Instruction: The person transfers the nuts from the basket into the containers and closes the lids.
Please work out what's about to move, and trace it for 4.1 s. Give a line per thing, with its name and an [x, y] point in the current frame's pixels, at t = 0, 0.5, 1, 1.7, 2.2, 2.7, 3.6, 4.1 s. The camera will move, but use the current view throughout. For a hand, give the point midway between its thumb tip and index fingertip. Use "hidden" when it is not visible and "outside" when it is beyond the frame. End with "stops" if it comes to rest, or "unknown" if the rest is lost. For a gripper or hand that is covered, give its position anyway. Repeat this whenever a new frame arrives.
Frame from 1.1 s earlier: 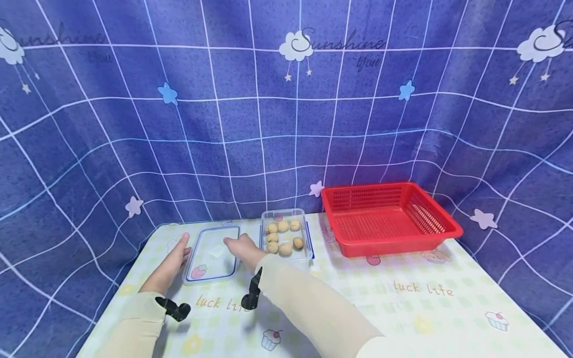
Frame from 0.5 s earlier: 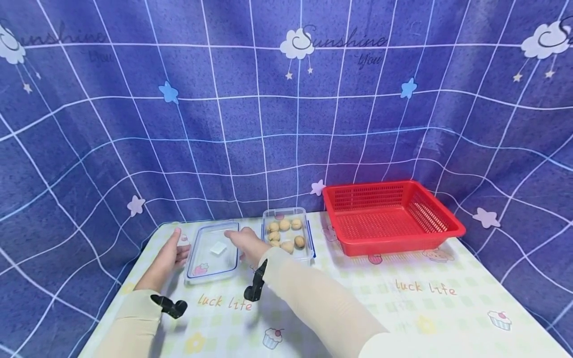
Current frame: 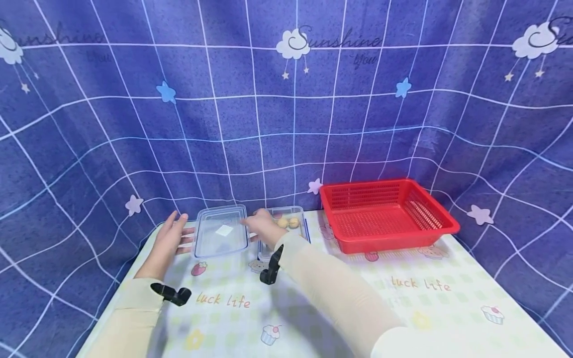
clear plastic lid with blue trim: [221, 232] [240, 224] [257, 220] [281, 214] [285, 209] [286, 200] [282, 195] [280, 196]
left hand: [174, 212] [192, 207] [214, 209] [245, 209] [248, 201] [245, 197] [242, 196] [245, 200]
right hand: [241, 219] [261, 217] [277, 212] [299, 209] [304, 201] [305, 193] stops

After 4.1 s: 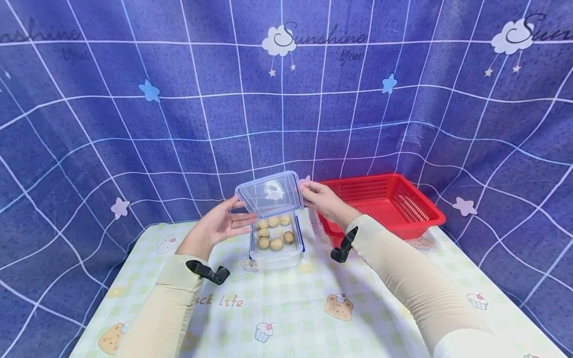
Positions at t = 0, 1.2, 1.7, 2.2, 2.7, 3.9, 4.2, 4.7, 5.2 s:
clear plastic lid with blue trim: [270, 194] [271, 217] [273, 224] [275, 226] stops
left hand: [235, 200] [242, 215] [246, 223] [249, 226] [250, 229] [244, 227] [242, 231] [245, 237] [246, 229]
right hand: [292, 189] [288, 214] [286, 224] [289, 229] [287, 230] [290, 223] [294, 226] [296, 227] [290, 223]

